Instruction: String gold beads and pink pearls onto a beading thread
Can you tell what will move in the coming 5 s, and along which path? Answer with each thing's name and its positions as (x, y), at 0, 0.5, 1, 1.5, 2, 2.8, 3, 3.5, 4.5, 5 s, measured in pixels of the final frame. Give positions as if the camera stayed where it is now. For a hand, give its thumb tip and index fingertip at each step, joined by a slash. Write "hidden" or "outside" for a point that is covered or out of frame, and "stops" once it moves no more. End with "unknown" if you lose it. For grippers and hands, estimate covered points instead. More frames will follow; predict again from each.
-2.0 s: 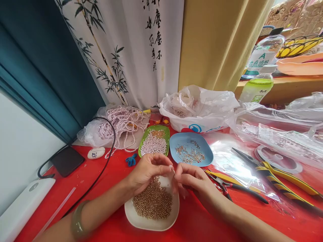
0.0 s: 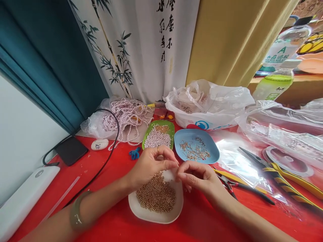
left hand: (179, 165)/(176, 166) (177, 162)/(178, 162) (163, 177)/(169, 181) (162, 179)/(166, 182) (161, 177)/(167, 176) (169, 177)/(173, 180) (171, 175)/(173, 177) (175, 163)/(174, 161) (178, 166)/(177, 167) (162, 142)/(162, 144)
right hand: (178, 174)/(182, 181) (182, 173)/(185, 180) (185, 166)/(188, 173) (184, 167)/(188, 175) (182, 171)/(186, 180) (181, 171)/(186, 180) (181, 171)/(186, 180) (181, 178)/(186, 184) (179, 177)/(182, 182) (176, 171)/(177, 181)

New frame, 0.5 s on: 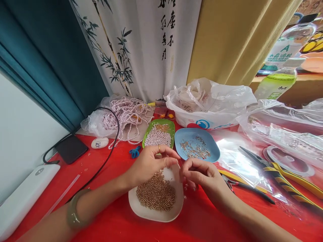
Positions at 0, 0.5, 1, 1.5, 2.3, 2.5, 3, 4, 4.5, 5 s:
left hand: (178, 161)/(179, 161) (164, 176)/(169, 180) (163, 178)/(167, 181) (162, 176)/(167, 175) (170, 176)/(173, 179) (172, 174)/(173, 176) (176, 162)/(175, 160) (179, 165)/(177, 166) (162, 141)/(163, 143) (168, 147)/(170, 146)
right hand: (183, 172)/(185, 179) (186, 165)/(188, 172) (185, 166)/(188, 174) (183, 170)/(186, 179) (182, 170)/(187, 179) (182, 170)/(187, 179) (181, 177)/(186, 183) (179, 176)/(183, 181) (177, 170)/(177, 180) (174, 173)/(177, 180)

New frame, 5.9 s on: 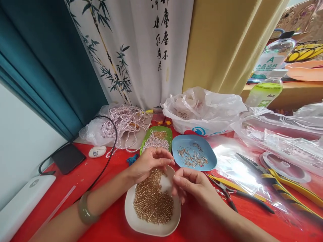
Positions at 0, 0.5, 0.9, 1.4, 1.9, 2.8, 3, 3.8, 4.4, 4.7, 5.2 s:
beading thread with pearls and gold beads: (179, 191) (181, 189) (181, 189) (181, 188) (181, 188) (181, 189) (182, 190) (181, 192) (188, 190) stops
pink pearl: (173, 163) (174, 165) (174, 165) (173, 165) (174, 166) (175, 171) hidden hidden hidden hidden hidden
left hand: (174, 162)/(172, 160) (175, 164)/(174, 162) (175, 164)/(173, 162) (175, 164)/(173, 162) (176, 165)/(173, 163) (175, 168)/(174, 169) (176, 169)/(175, 171) (177, 171)/(176, 173) (170, 194)/(174, 198) (169, 195)/(172, 201) (162, 187)/(168, 187)
right hand: (172, 177)/(176, 187) (174, 174)/(178, 184) (173, 173)/(178, 185) (174, 173)/(178, 184) (175, 173)/(180, 184) (175, 173)/(176, 183) (175, 172)/(174, 181) (177, 178)/(180, 188) (187, 164)/(191, 174) (185, 164)/(190, 175) (184, 166)/(188, 177)

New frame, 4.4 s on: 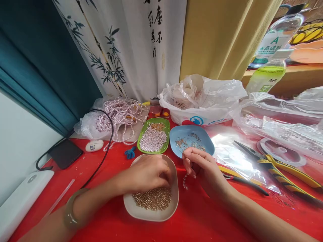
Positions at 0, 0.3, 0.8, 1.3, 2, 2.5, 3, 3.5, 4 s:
beading thread with pearls and gold beads: (185, 178) (185, 179) (184, 179) (183, 181) (180, 179) (179, 179) (180, 179) (178, 179) (176, 178)
left hand: (168, 182)/(172, 186) (167, 184)/(171, 188) (160, 176)/(166, 176) (162, 167)/(167, 170) (173, 157)/(171, 155) (172, 155)/(172, 154) (173, 157)/(172, 156) (160, 146)/(161, 145) (161, 145)/(163, 145)
right hand: (184, 153)/(189, 163) (183, 153)/(187, 163) (182, 154)/(185, 165) (178, 160)/(182, 170) (173, 166)/(178, 176) (172, 164)/(175, 174) (171, 163)/(173, 173) stops

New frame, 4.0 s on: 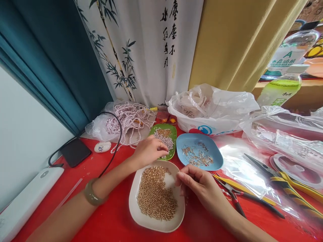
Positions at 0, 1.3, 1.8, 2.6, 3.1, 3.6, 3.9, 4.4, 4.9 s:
pink pearl: hidden (181, 161) (180, 163) (180, 164) (181, 166) (182, 170) hidden hidden hidden
left hand: (168, 152)/(169, 152) (181, 162)/(179, 159) (181, 164)/(179, 156) (181, 166)/(179, 159) (181, 167)/(180, 163) (182, 167)/(181, 169) (183, 169)/(181, 171) (172, 178)/(178, 182) (171, 181)/(177, 187)
right hand: (176, 171)/(178, 182) (180, 170)/(183, 185) (180, 171)/(182, 184) (181, 174)/(183, 185) (181, 173)/(184, 185) (181, 171)/(183, 185) (181, 172)/(180, 184) (186, 170)/(186, 181) (186, 170)/(188, 183)

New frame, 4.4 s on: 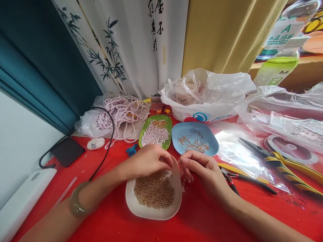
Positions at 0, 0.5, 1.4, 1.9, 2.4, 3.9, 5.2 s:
beading thread with pearls and gold beads: (184, 179) (184, 180) (182, 180) (183, 181) (182, 181) (185, 158) (189, 183)
left hand: (169, 168)/(175, 171) (167, 171)/(174, 176) (176, 156)/(175, 154) (177, 157)/(175, 156) (177, 159)/(175, 158) (155, 96)/(150, 98) (198, 143)/(196, 144)
right hand: (181, 158)/(181, 169) (182, 158)/(184, 171) (177, 167)/(181, 178) (177, 166)/(181, 177) (175, 165)/(180, 179) (190, 157)/(188, 171) unknown

